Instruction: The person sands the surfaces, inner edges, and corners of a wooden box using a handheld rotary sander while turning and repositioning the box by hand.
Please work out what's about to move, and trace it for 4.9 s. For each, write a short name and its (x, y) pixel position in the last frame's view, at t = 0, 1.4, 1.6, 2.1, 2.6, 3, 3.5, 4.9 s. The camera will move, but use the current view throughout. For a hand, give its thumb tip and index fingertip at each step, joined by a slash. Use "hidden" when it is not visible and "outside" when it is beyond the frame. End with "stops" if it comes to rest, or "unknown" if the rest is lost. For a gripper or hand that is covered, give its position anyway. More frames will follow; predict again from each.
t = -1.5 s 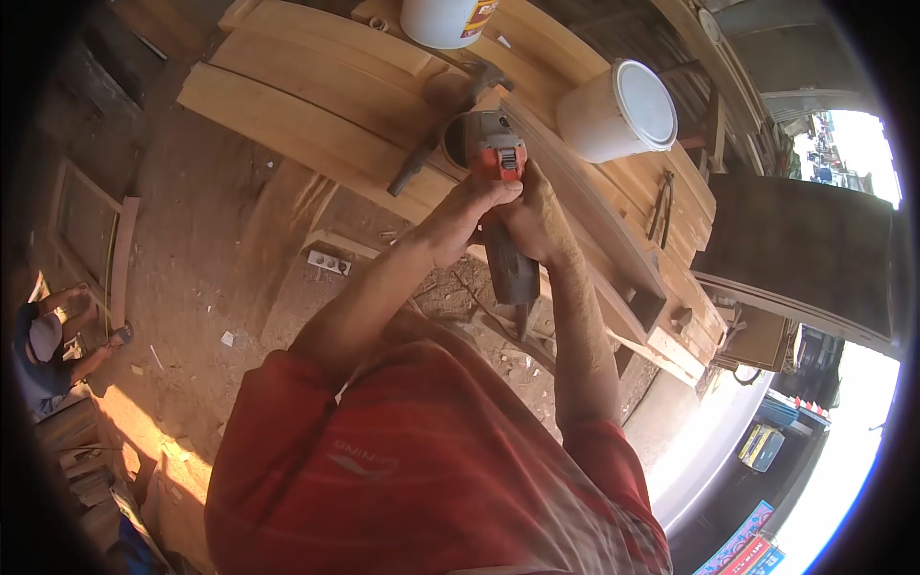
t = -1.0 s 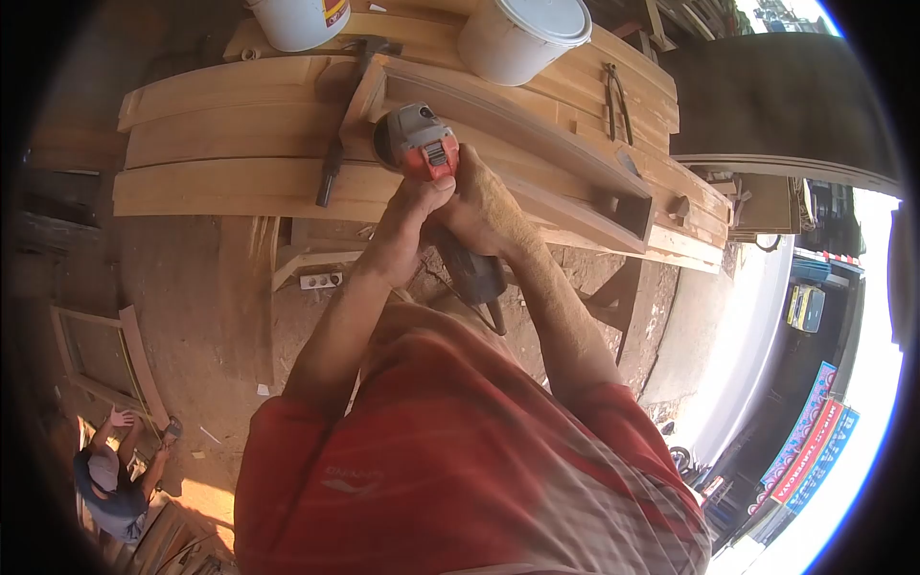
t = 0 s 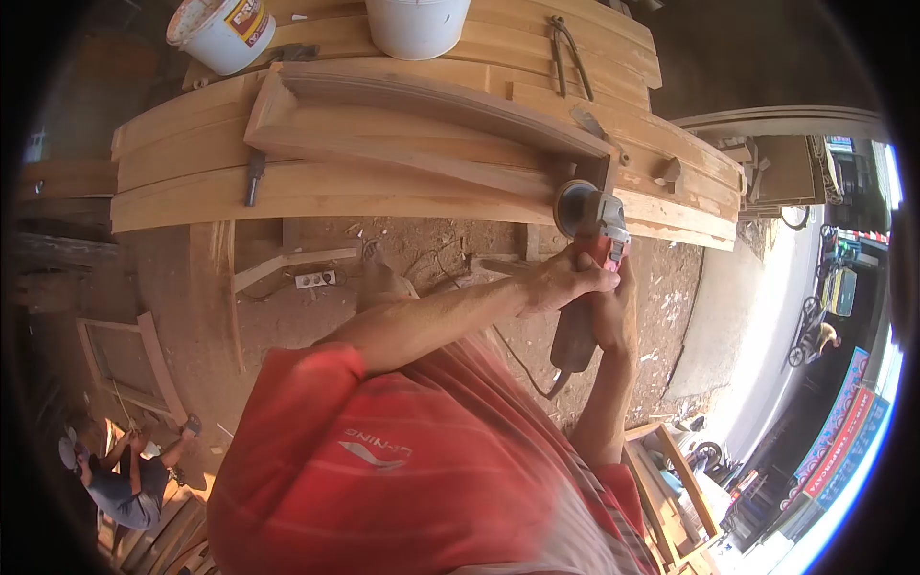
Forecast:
red and grey rotary sander: (598, 262) (283, 62) (291, 58) (294, 59) (276, 71) (321, 79) (475, 119) (438, 127)
left hand: (617, 280)/(628, 254) (273, 55)/(301, 49) (278, 49)/(306, 40) (279, 47)/(314, 36) (253, 61)/(288, 55) (305, 71)/(346, 70) (478, 115)/(502, 129) (429, 117)/(461, 118)
right hand: (588, 258)/(596, 241) (277, 86)/(293, 57) (285, 76)/(299, 56) (280, 67)/(303, 54) (265, 81)/(300, 67) (298, 84)/(346, 81) (452, 115)/(485, 122) (418, 128)/(456, 130)

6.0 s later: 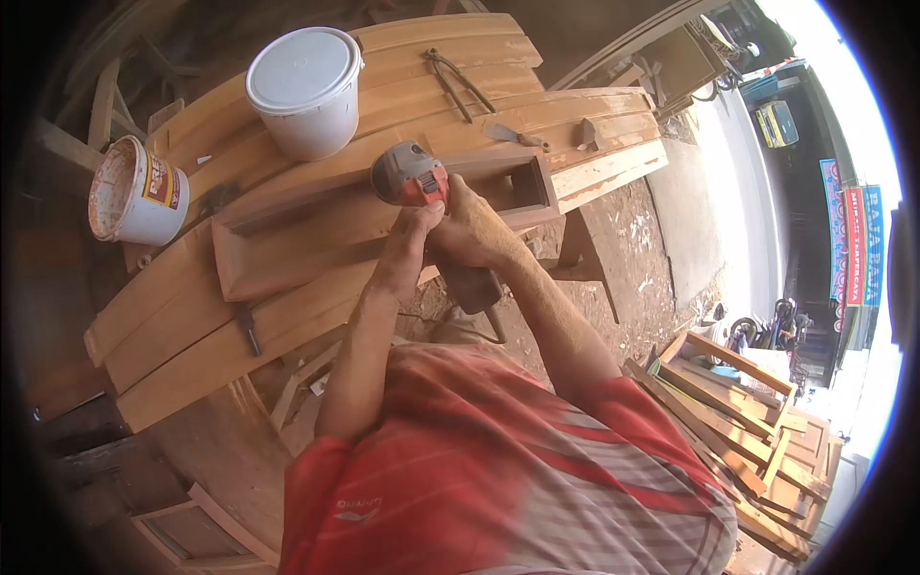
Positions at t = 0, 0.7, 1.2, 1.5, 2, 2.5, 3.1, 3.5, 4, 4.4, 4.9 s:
red and grey rotary sander: (430, 201) (580, 183) (490, 184) (428, 186) (589, 181) (561, 183) (431, 190) (623, 209) (611, 227) (601, 166) (606, 158)
left hand: (430, 204)/(443, 193) (599, 179)/(598, 177) (497, 182)/(493, 176) (431, 185)/(445, 179) (604, 184)/(592, 186) (577, 184)/(567, 181) (431, 183)/(440, 178) (646, 216)/(637, 212) (630, 226)/(619, 217) (618, 166)/(609, 162) (627, 155)/(615, 152)
right hand: (411, 213)/(441, 195) (576, 182)/(572, 171) (482, 190)/(497, 183) (418, 202)/(438, 185) (578, 178)/(574, 174) (553, 183)/(556, 175) (419, 196)/(443, 181) (620, 226)/(604, 195) (616, 242)/(598, 211) (606, 187)/(588, 160) (605, 167)/(589, 142)

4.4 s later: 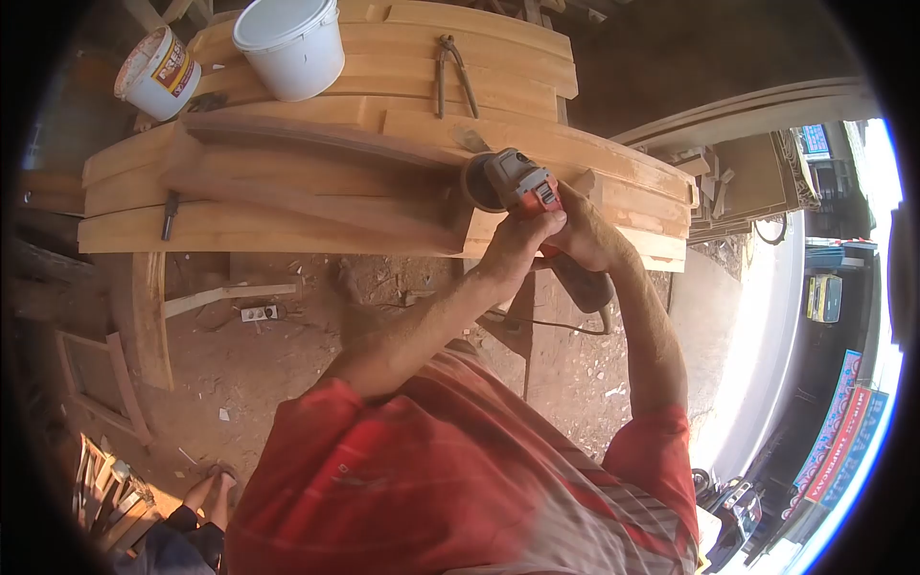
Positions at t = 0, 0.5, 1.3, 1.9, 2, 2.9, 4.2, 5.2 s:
red and grey rotary sander: (540, 208) (551, 201) (530, 233) (383, 175) (324, 158) (461, 214) (466, 403) (428, 399)
long open wooden box frame: (323, 172) (323, 172) (323, 172) (323, 172) (323, 172) (317, 189) stops
left hand: (559, 216)/(561, 211) (575, 203)/(573, 201) (557, 233)/(561, 250) (381, 175)/(409, 186) (320, 162)/(351, 165) (319, 228)/(313, 171) (341, 295)/(344, 268) (342, 289)/(327, 256)
right hand: (530, 235)/(531, 197) (541, 210)/(541, 175) (517, 239)/(523, 213) (362, 173)/(398, 171) (296, 160)/(343, 158) (425, 218)/(477, 206) (474, 406)/(458, 387) (446, 395)/(420, 379)

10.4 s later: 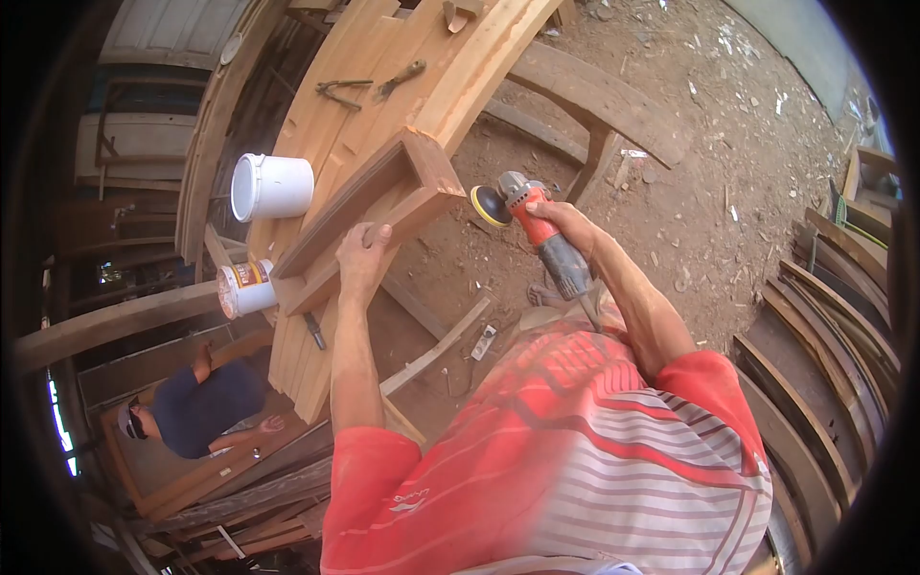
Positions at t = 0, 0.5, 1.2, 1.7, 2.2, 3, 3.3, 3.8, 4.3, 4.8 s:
red and grey rotary sander: (536, 221) (535, 218) (514, 198) (503, 182) (501, 179) (509, 189) stops
left hand: (388, 227)/(374, 228) (391, 228)/(373, 228) (405, 257)/(384, 244) stops
right hand: (528, 205)/(524, 222) (528, 202)/(522, 219) (510, 183)/(502, 198) (497, 164)/(490, 185) (496, 163)/(492, 184) (504, 169)/(498, 187) stops

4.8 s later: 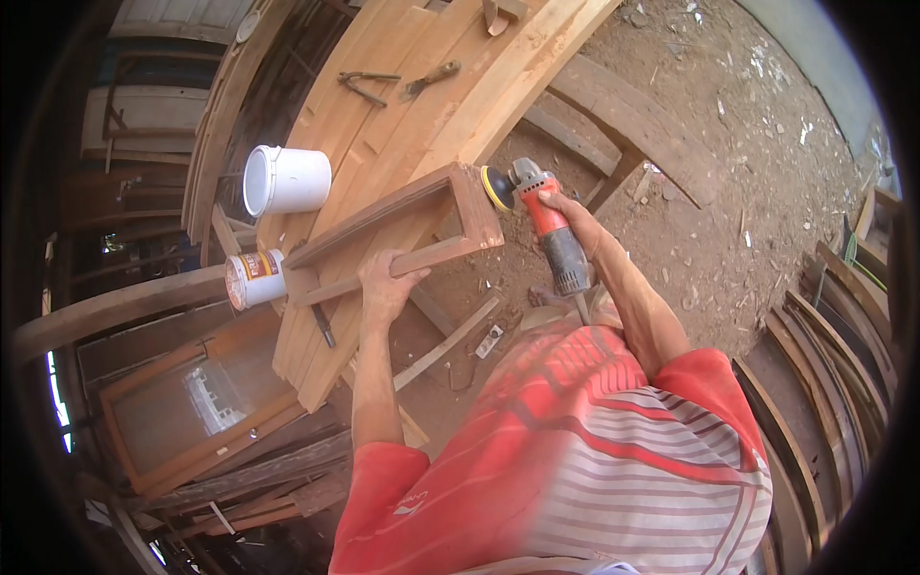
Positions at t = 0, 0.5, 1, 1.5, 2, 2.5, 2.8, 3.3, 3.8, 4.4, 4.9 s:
red and grey rotary sander: (545, 213) (547, 212) (550, 213) (559, 227) (556, 234) (556, 230) (559, 233) (560, 227) (575, 234) (594, 223) (595, 220)
long open wooden box frame: (394, 233) (395, 232) (395, 232) (403, 242) (410, 242) (411, 243) (409, 242) (409, 243) (405, 248) (399, 253) (396, 244)
right hand: (544, 192)/(531, 209) (544, 192)/(533, 209) (547, 194)/(536, 212) (558, 208)/(546, 224) (556, 217)/(541, 229) (558, 213)/(539, 225) (560, 215)/(543, 225) (558, 208)/(547, 224) (571, 219)/(560, 233) (594, 208)/(585, 224) (596, 203)/(585, 216)

